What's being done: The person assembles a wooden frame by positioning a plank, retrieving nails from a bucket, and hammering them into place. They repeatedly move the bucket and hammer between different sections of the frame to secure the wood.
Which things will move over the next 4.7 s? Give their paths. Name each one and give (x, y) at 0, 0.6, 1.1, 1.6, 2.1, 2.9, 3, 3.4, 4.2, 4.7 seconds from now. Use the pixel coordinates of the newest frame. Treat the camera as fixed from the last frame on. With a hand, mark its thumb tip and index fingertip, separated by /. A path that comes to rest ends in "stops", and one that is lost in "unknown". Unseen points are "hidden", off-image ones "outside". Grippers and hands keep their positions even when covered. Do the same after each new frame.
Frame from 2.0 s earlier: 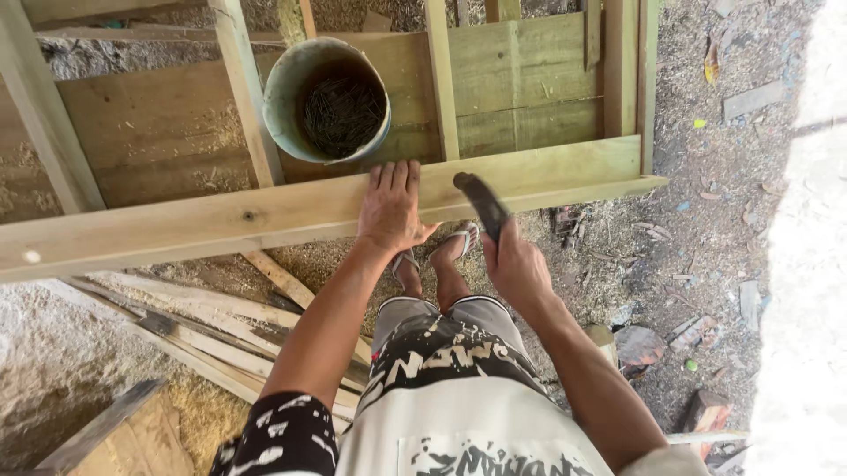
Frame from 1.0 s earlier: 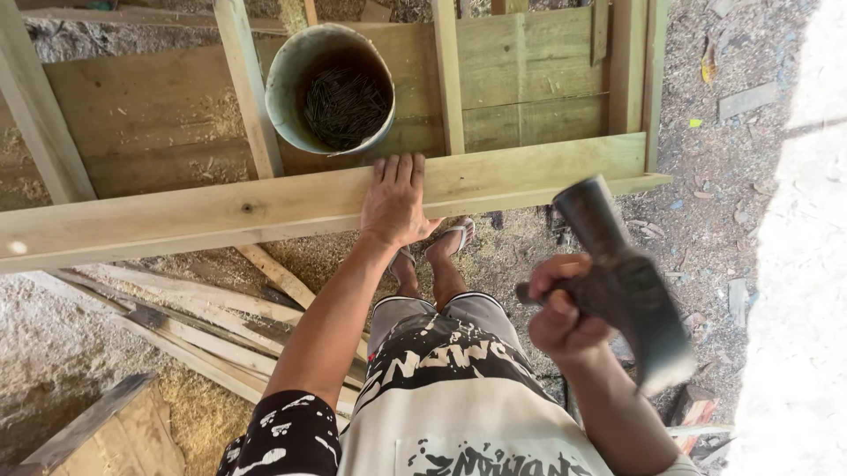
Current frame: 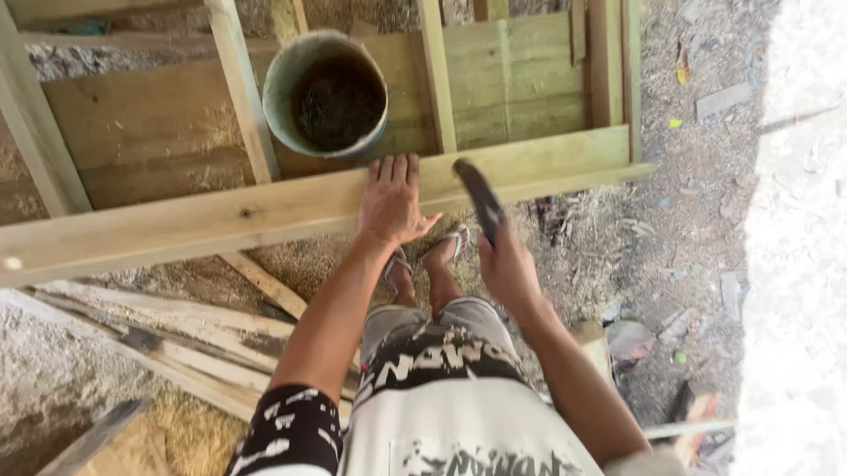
black claw hammer: (487, 212) (499, 207) (491, 212) (487, 242) (487, 235) (487, 221) (485, 226) (435, 257) (323, 257) (309, 253)
small metal nail: hidden hidden hidden hidden hidden hidden (252, 189) (272, 201) (281, 204) (284, 205)
left hand: (438, 216)/(410, 156) (438, 215)/(409, 149) (441, 221)/(414, 154) (364, 145)/(364, 148) (362, 135)/(366, 139) (259, 155)/(256, 159) (262, 185)/(264, 186) (283, 201)/(282, 199) (285, 203)/(287, 198) (287, 206)/(289, 198)
right hand: (474, 225)/(482, 219) (492, 232)/(503, 232) (483, 228)/(496, 230) (470, 248)/(471, 261) (471, 238)/(473, 251) (472, 219)/(474, 234) (467, 224)/(471, 240) (416, 263)/(416, 276) (311, 289)/(322, 269) (301, 287)/(315, 259)

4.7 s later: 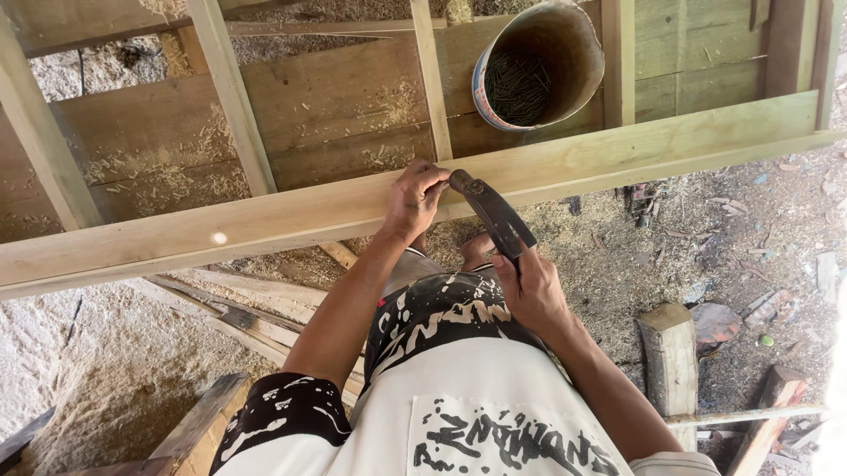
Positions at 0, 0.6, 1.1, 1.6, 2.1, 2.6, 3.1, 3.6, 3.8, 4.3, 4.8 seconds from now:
black claw hammer: (500, 225) (501, 223) (513, 211) (526, 250) (531, 252) (548, 255) (555, 249) (563, 265) (491, 205) (488, 207) (487, 217)
left hand: (444, 182)/(449, 175) (444, 183)/(450, 177) (450, 205)/(434, 163) (434, 227)/(408, 163) (431, 226)/(408, 164) (431, 224)/(407, 163) (435, 225)/(410, 163) (436, 225)/(411, 163) (437, 229)/(413, 165) (434, 225)/(412, 159) (435, 229)/(412, 167)
right hand: (496, 257)/(503, 231) (497, 253)/(509, 244) (513, 248)/(524, 229) (509, 272)/(509, 262) (514, 271)/(518, 257) (510, 246)/(514, 242) (510, 239)/(516, 236) (523, 266)/(525, 256) (491, 236)/(505, 237) (493, 239)/(508, 238) (489, 241)/(505, 246)

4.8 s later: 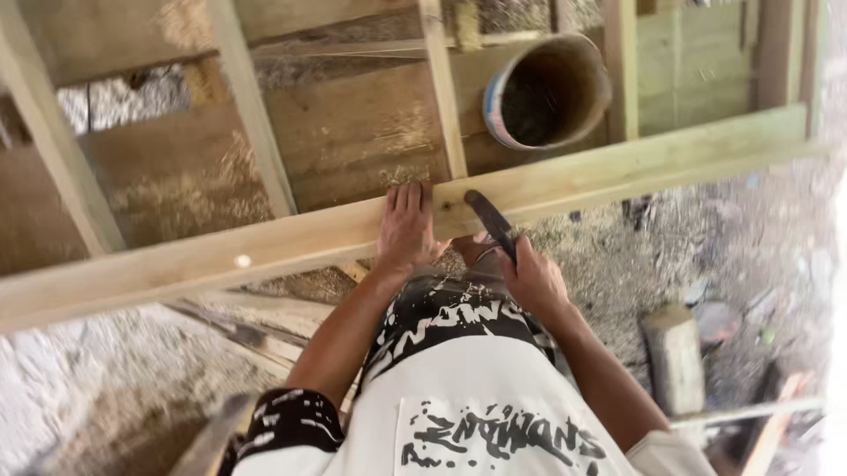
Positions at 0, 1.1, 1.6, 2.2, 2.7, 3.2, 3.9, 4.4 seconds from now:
black claw hammer: (499, 230) (478, 244) (501, 240) (517, 211) (454, 256) (411, 281) (386, 272) (345, 257)
small metal nail: hidden hidden hidden (412, 193) (276, 227) (308, 225) stops
left hand: (449, 243)/(425, 184) (496, 130)/(496, 135) (542, 89)/(539, 90) (416, 205)/(417, 180) (288, 230)/(289, 223) (314, 223)/(319, 220) stops
right hand: (502, 254)/(516, 257) (491, 259)/(501, 249) (499, 250)/(504, 238) (522, 235)/(532, 232) (441, 269)/(446, 283) (399, 298)/(401, 308) (379, 301)/(387, 291) (349, 289)/(365, 288)

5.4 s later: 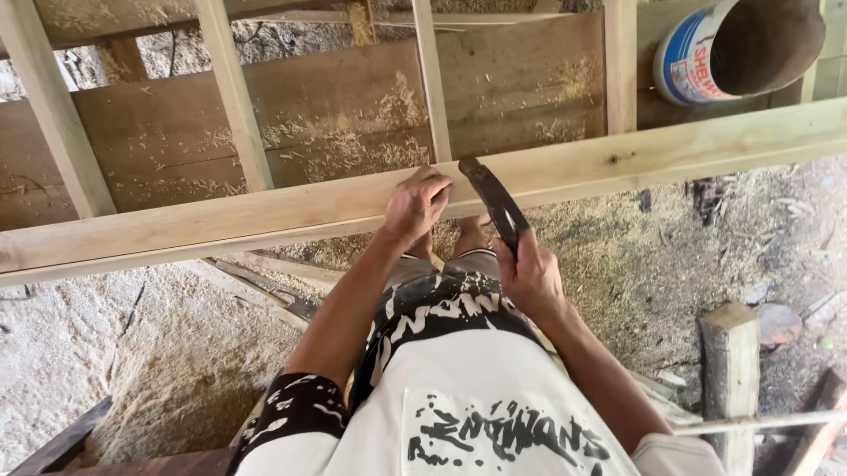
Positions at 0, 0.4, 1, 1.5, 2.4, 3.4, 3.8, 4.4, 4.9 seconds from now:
black claw hammer: (502, 212) (522, 229) (530, 252) (539, 257) (516, 229) (537, 262) (509, 231) (490, 211) (609, 252)
left hand: (451, 187)/(452, 178) (437, 230)/(410, 161) (434, 228)/(410, 164) (433, 229)/(406, 162) (432, 230)/(406, 164) (434, 230)/(410, 166) (437, 230)/(412, 165) (432, 238)/(410, 168) (588, 136)/(590, 109)
right hand: (503, 242)/(513, 225) (511, 260)/(516, 250) (509, 273)/(514, 257) (508, 280)/(513, 270) (499, 259)/(507, 246) (505, 270)/(505, 258) (492, 246)/(499, 234) (500, 236)/(514, 234) (608, 254)/(617, 255)

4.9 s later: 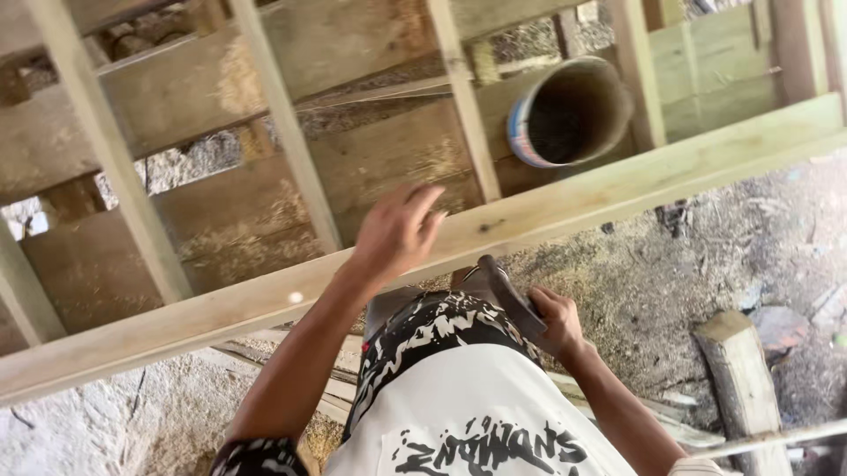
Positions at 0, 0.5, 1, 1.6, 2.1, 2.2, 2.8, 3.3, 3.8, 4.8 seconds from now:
black claw hammer: (516, 304) (565, 301) (599, 273) (545, 262) (374, 297) (339, 315) (291, 359) (281, 357) (233, 342) (250, 332)
small metal nail: hidden hidden hidden (377, 257) (164, 316) (157, 315) (169, 324) (163, 327) (180, 321) (189, 313)
left hand: (440, 216)/(439, 192) (543, 140)/(543, 144) (579, 128)/(580, 135) (403, 255)/(394, 256) (201, 308)/(199, 301) (196, 308)/(196, 301) (207, 310)/(212, 306) (205, 312)/(207, 307) (216, 309)/(219, 305) (224, 302)/(229, 297)
right hand: (516, 306)/(524, 306) (572, 315)/(580, 314) (602, 294)/(603, 281) (548, 278)/(555, 277) (368, 325)/(375, 326) (333, 344)/(336, 326) (279, 383)/(285, 365) (273, 382)/(281, 382) (225, 370)/(243, 356) (252, 361)/(268, 328)

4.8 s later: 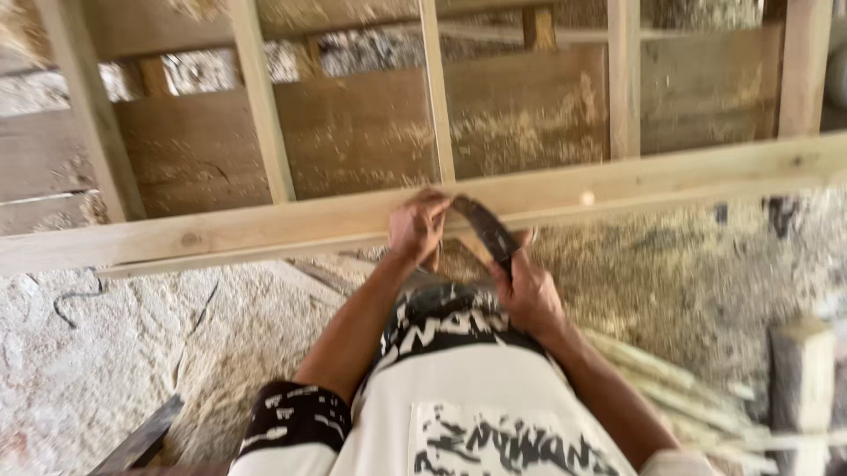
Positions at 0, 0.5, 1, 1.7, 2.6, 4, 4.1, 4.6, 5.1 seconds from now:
black claw hammer: (492, 235) (552, 274) (540, 291) (513, 243) (489, 228) (493, 229) (513, 216) (515, 234) (575, 270)
left hand: (444, 203)/(451, 199) (417, 256)/(378, 185) (421, 260)/(383, 196) (422, 254)/(384, 189) (423, 246)/(382, 180) (421, 247)/(385, 178) (422, 249)/(384, 182) (421, 250)/(383, 185) (417, 254)/(379, 190)
right hand: (496, 265)/(512, 235) (536, 300)/(538, 305) (528, 315)/(528, 302) (512, 279)/(517, 266) (489, 253)/(494, 242) (491, 246)/(498, 246) (505, 248)/(511, 235) (502, 261)/(521, 240) (561, 283)/(567, 277)

